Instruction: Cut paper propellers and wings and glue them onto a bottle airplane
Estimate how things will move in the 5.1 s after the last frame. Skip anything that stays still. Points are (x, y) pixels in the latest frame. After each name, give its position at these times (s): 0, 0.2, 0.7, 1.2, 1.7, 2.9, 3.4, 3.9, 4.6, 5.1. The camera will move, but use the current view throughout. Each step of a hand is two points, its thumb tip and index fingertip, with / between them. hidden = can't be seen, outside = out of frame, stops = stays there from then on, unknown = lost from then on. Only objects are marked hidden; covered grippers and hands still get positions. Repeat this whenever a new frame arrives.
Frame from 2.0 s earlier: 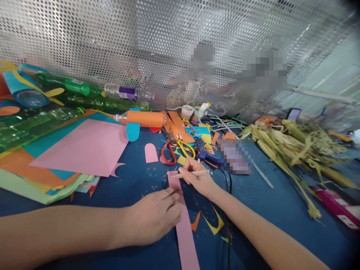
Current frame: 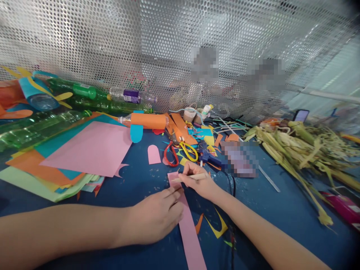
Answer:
right hand: (179, 174)/(187, 178) (179, 175)/(187, 178) (179, 174)/(187, 178) (179, 173)/(187, 178) (180, 174)/(187, 178) (180, 172)/(186, 176) (183, 170)/(190, 174) (186, 170)/(193, 175) stops

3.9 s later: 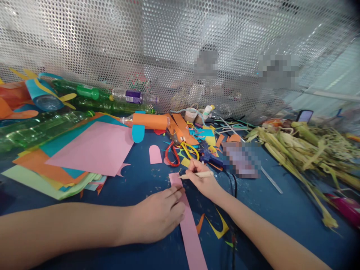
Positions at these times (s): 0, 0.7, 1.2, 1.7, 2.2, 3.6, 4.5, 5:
long pink paper strip: (188, 223) (188, 223) (188, 223) (188, 223) (188, 223) (188, 223) (188, 223) (181, 215)
beige pen: (197, 175) (198, 176) (199, 175) (198, 176) (202, 170) (187, 187) (195, 167) (198, 169)
left hand: (181, 216)/(179, 211) (182, 216)/(180, 212) (181, 215)/(181, 210) (182, 215)/(180, 210) (182, 211)/(179, 211) (172, 185)/(175, 189) (175, 190)/(175, 172) (169, 175)/(172, 166)
right hand: (187, 170)/(194, 175) (188, 170)/(196, 175) (189, 170)/(196, 174) (189, 171)/(195, 175) (194, 159)/(197, 170) (187, 170)/(188, 180) (193, 168)/(193, 170) (171, 153)/(179, 152)

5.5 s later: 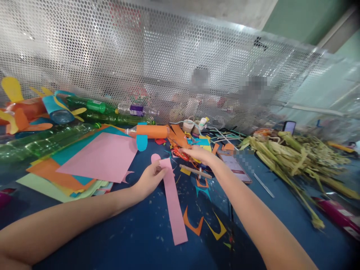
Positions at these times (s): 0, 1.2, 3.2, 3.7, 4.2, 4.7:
long pink paper strip: (173, 202) (167, 181) (169, 183) (160, 184) (149, 182) (147, 172)
red and yellow scissors: (179, 151) (184, 176) (182, 177) (182, 175) (185, 171) (187, 166)
left hand: (170, 168)/(171, 166) (166, 153)/(170, 150) (168, 153)/(171, 152) (167, 152)/(171, 149) (164, 149)/(163, 157) (162, 147)/(163, 147)
right hand: (178, 151)/(185, 156) (178, 175)/(179, 183) (176, 177)/(176, 182) (174, 176)/(181, 184) unknown

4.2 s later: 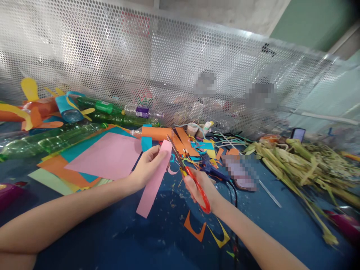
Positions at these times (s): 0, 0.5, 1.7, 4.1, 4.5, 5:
long pink paper strip: (154, 182) (152, 172) hidden (142, 151) (143, 145) (135, 137)
red and yellow scissors: (189, 174) (191, 169) (182, 188) (183, 182) (184, 180) (183, 178)
left hand: (168, 151)/(167, 159) (167, 149)/(167, 149) unknown

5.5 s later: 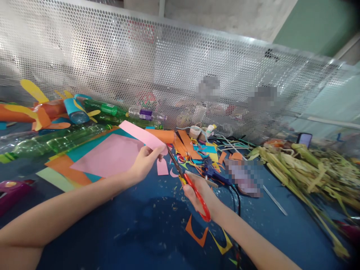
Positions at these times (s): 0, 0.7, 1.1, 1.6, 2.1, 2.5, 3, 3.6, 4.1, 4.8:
long pink paper strip: (144, 136) (149, 135) (149, 134) (156, 140) (158, 143) (159, 145) (165, 154) (173, 158) (180, 191) (173, 185)
red and yellow scissors: (186, 179) (185, 180) (185, 180) (185, 181) (184, 180) (188, 172) (197, 167) (212, 162) (203, 164) (189, 178)
left hand: (163, 146)/(163, 155) (165, 146)/(164, 153) (168, 149)/(168, 154) (167, 148)/(166, 156) (167, 149)/(167, 156) (171, 154)/(167, 163) (176, 163)/(180, 163) (155, 143)/(172, 155) (184, 176)/(180, 187) (177, 158)/(171, 167)
right hand: (181, 185)/(188, 191) (180, 184)/(184, 193) (180, 187)/(186, 198) (183, 190)/(184, 196) (181, 185)/(186, 193) (179, 176)/(187, 185) (180, 176)/(190, 174) (196, 166)/(205, 164) (187, 172)/(195, 169) (186, 180)/(184, 189)

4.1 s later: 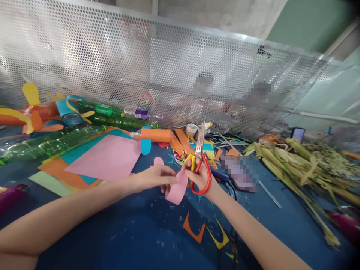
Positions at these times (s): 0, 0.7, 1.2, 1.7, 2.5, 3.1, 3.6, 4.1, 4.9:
long pink paper strip: (177, 190) (169, 184) (169, 181) (171, 181) (176, 164) (159, 143) (166, 152) stops
red and yellow scissors: (199, 162) (185, 177) (185, 175) (186, 172) (203, 161) (186, 181) stops
left hand: (179, 175)/(177, 185) (172, 157)/(167, 166) (172, 157)/(167, 166) (172, 157)/(170, 165) (169, 165)/(169, 163) (159, 143)/(161, 140) (167, 151)/(165, 146) (168, 152)/(164, 149) (168, 152)/(165, 150)
right hand: (183, 170)/(191, 167) (182, 178)/(181, 187) (180, 178)/(180, 187) (182, 172)/(183, 184) (193, 160)/(197, 156) (182, 169)/(184, 190) (180, 174)/(183, 191) (178, 175)/(180, 191) (182, 173)/(182, 192)

